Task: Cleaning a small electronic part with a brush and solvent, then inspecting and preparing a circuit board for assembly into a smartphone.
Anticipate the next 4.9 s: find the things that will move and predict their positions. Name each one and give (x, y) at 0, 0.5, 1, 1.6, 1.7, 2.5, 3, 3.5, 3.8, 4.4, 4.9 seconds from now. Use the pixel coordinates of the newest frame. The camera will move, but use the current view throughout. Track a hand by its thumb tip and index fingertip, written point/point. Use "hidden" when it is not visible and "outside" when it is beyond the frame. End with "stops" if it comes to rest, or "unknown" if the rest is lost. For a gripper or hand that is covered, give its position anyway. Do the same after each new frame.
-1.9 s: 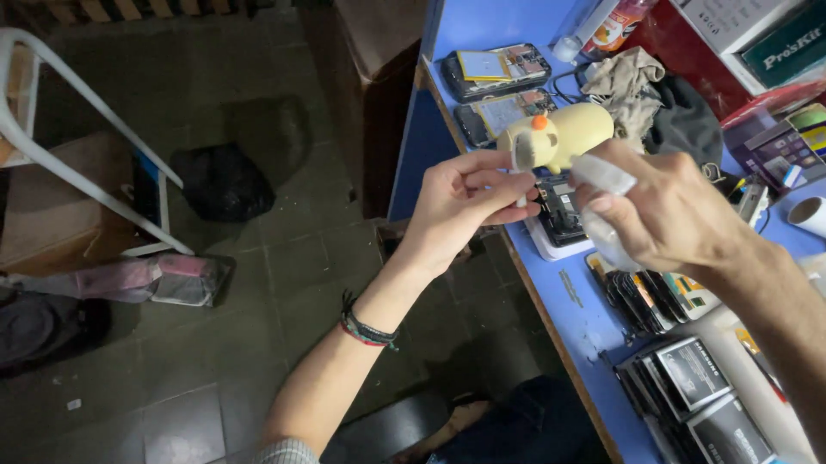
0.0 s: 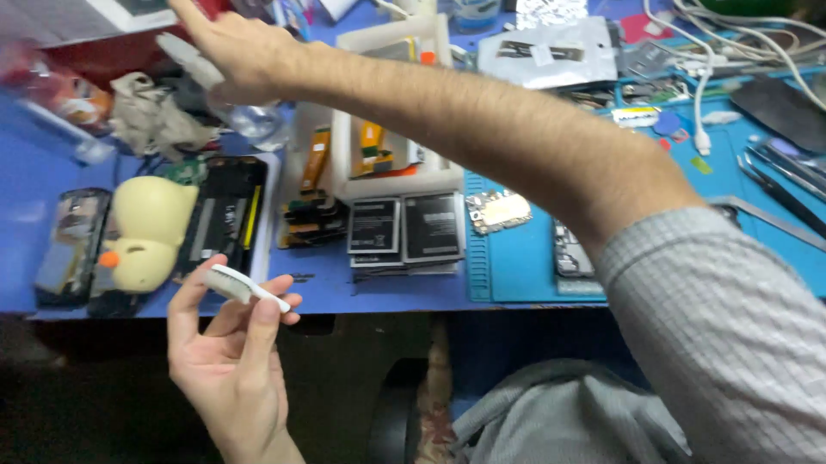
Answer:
small white brush: (243, 285) (558, 117) (650, 73) (732, 34) (734, 30) (726, 64) (724, 58) (703, 74) (696, 78) stops
clear spray bottle: (240, 106) (256, 114) stops
tiny black electronic part: hidden hidden hidden (670, 125) (726, 74) (714, 89) (725, 87) (730, 82) (716, 96) (718, 90) (712, 97)
left hand: (274, 296)/(222, 265) (585, 158)/(501, 84) (607, 180)/(592, 179) (673, 127)/(665, 127) (719, 80)/(715, 80) (712, 86)/(706, 99) (711, 86)/(708, 81) (721, 89)/(731, 63) (722, 104)/(723, 71) (718, 89)/(721, 79) (714, 86)/(723, 68)
right hand: (212, 89)/(177, 7) (568, 147)/(548, 144) (750, 66)/(716, 69) (711, 68)/(734, 66) (710, 76)/(733, 63) (715, 100)/(723, 82) (729, 88)/(731, 78) (721, 98)/(718, 94) (715, 109)/(711, 100) (713, 114)/(709, 107) (714, 117)/(709, 106)

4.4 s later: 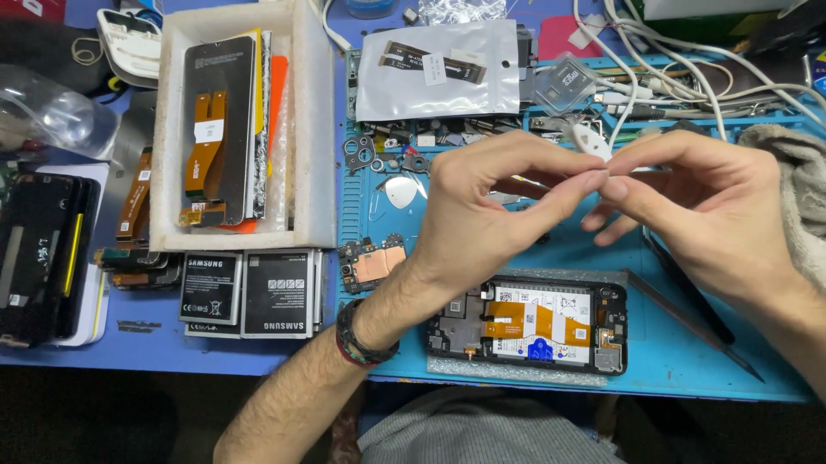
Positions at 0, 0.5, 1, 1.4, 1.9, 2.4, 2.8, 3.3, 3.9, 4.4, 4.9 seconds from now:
small white brush: (591, 143) (592, 139) (596, 146) (627, 108) (630, 168) (593, 185) (591, 200) (603, 199) (625, 155) (644, 127) (656, 116)
tiny black electronic part: (605, 170) (598, 178) (591, 186) (550, 124) (571, 166) hidden hidden hidden (585, 197) (585, 196) (578, 188)
left hand: (594, 182)/(600, 171) (592, 175)/(603, 156) (589, 174)/(595, 167) (549, 133)/(551, 133) (565, 160)/(568, 157) (575, 168)/(578, 180) (575, 172)/(581, 178) (586, 182)/(595, 184) (585, 182)/(594, 182) (582, 181)/(588, 184) (572, 173)/(579, 186)
right hand: (605, 189)/(604, 176) (603, 196)/(601, 179) (600, 195)/(599, 178) (638, 144)/(641, 135) (646, 162)/(642, 147) (618, 162)/(612, 158) (616, 165)/(609, 175) (632, 155)/(621, 166) (661, 141)/(648, 141) (671, 112)/(657, 117) (676, 100)/(670, 99)

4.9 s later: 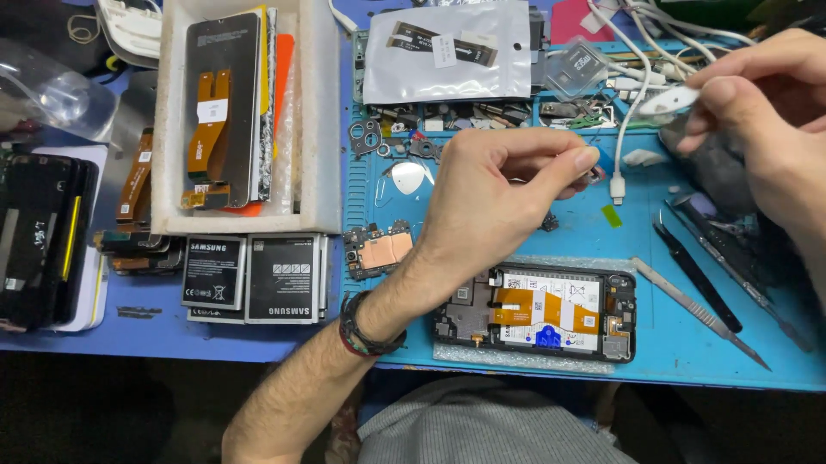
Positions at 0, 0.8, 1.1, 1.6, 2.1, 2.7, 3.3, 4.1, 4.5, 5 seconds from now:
small white brush: (672, 101) (595, 191) (598, 192) (652, 164) (662, 135) (673, 102) (675, 101) (694, 112) (673, 112) (635, 191)
tiny black electronic part: (596, 171) hidden hidden (621, 174) (594, 171) (583, 146) (602, 152) (600, 165) (607, 168) hidden
left hand: (591, 155)/(596, 169) (604, 165)/(613, 152) (604, 170)/(618, 144) (611, 183)/(628, 151) (576, 172)/(610, 142) (582, 147)/(593, 130) (598, 162)/(601, 147) (593, 166)/(592, 102) (612, 161)/(608, 107) (621, 170)/(627, 121)
right hand: (694, 84)/(687, 84) (612, 177)/(608, 180) (610, 184)/(602, 179) (616, 174)/(605, 170) (608, 166)/(615, 157) (698, 119)/(689, 85) (705, 95)/(695, 90) (730, 103)/(710, 92) (703, 102)/(687, 100) (659, 163)/(647, 165)

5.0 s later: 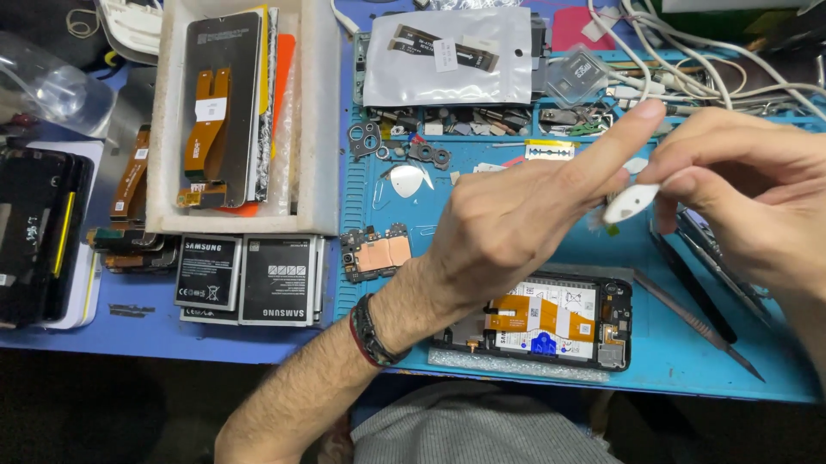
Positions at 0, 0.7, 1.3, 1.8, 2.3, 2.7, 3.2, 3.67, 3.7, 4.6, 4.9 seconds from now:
small white brush: (634, 201) (647, 219) (618, 152) (639, 179) (647, 165) (662, 153) (658, 159) (640, 131) (652, 124) (663, 153) (612, 233)
tiny black electronic part: hidden hidden (591, 159) (602, 157) (611, 156) (617, 155) (615, 154) (594, 139) (592, 137) (626, 220) (618, 204)
left hand: (620, 181)/(628, 132) (612, 157)/(623, 110) (584, 161)/(591, 147) (617, 173)/(626, 135) (595, 170)/(617, 145) (596, 154)/(611, 127) (619, 172)/(620, 155) (583, 143)/(593, 136) (581, 140)/(593, 135) (623, 208)/(624, 220) (616, 196)/(616, 216)
right hand: (659, 174)/(646, 176) (671, 189)/(649, 186) (639, 149)/(631, 137) (608, 166)/(620, 163) (618, 154)/(623, 149) (626, 158)/(621, 152) (619, 163)/(620, 163) (675, 118)/(653, 108) (688, 112)/(669, 99) (712, 127)/(692, 135) (653, 182)/(638, 200)

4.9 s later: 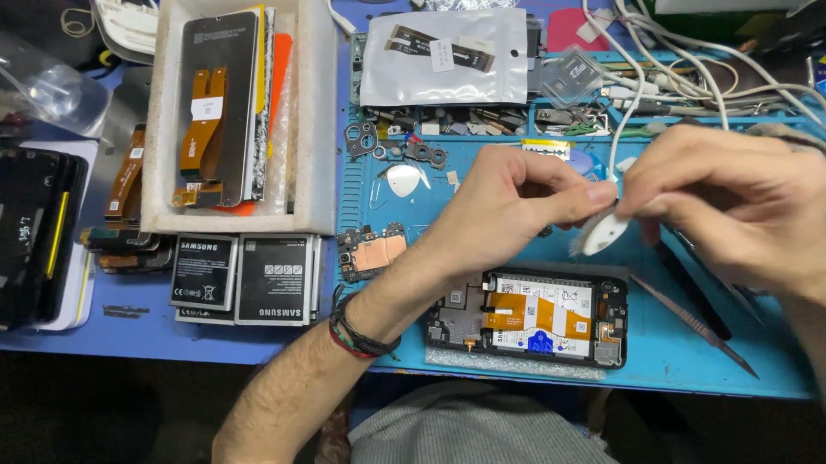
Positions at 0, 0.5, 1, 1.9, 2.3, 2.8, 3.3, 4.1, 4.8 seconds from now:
small white brush: (607, 229) (646, 160) (654, 122) (630, 176) (659, 156) (641, 169) (653, 181) (673, 164) (664, 131)
tiny black electronic part: (612, 200) (615, 202) (621, 167) (614, 155) (612, 151) (601, 170) (593, 169) (612, 202) (597, 137)
left hand: (610, 192)/(610, 211) (615, 193)/(617, 209) (607, 166)/(618, 170) (607, 165)/(617, 145) (602, 165)/(609, 149) (598, 162)/(597, 169) (587, 160)/(594, 171) (609, 191)/(613, 203) (593, 159)/(598, 135)
right hand: (646, 179)/(632, 197) (686, 129)/(670, 143) (695, 95)/(684, 100) (601, 175)/(601, 174) (619, 158)/(622, 155) (607, 164)/(607, 163) (703, 152)/(676, 147) (709, 132)/(693, 138) (693, 124)/(679, 112)

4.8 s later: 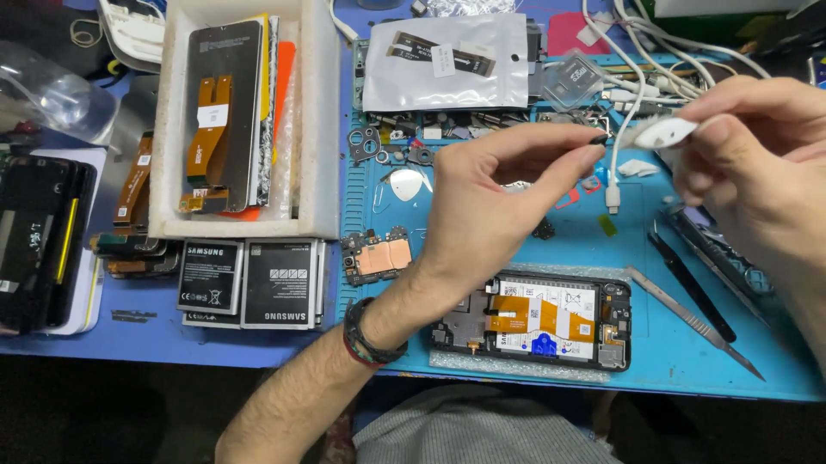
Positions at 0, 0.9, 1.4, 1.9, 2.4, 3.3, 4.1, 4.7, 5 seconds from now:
small white brush: (667, 133) (676, 110) (671, 150) hidden hidden hidden hidden hidden hidden
tiny black electronic part: (600, 139) (574, 100) (558, 123) (543, 117) (545, 120) (557, 135) (587, 166) (589, 165) (594, 169)
small black charging circuit board: (543, 228) (543, 228) (543, 228) (528, 224) (523, 221) (613, 160) (629, 149) stops
left hand: (596, 161)/(601, 138) (574, 131)/(575, 104) (557, 140)/(555, 128) (545, 133)/(543, 126) (549, 135)/(545, 126) (569, 148)/(549, 144) (594, 180)/(591, 159) (599, 181)/(582, 165) (606, 182)/(585, 179)
right hand: (696, 125)/(682, 113) (719, 84)/(714, 75) (669, 142)/(677, 125) (542, 225)/(557, 204) (536, 230)/(549, 213) (618, 167)/(606, 137) (636, 151)/(647, 129) (637, 159)/(655, 141) (637, 164)/(630, 119)

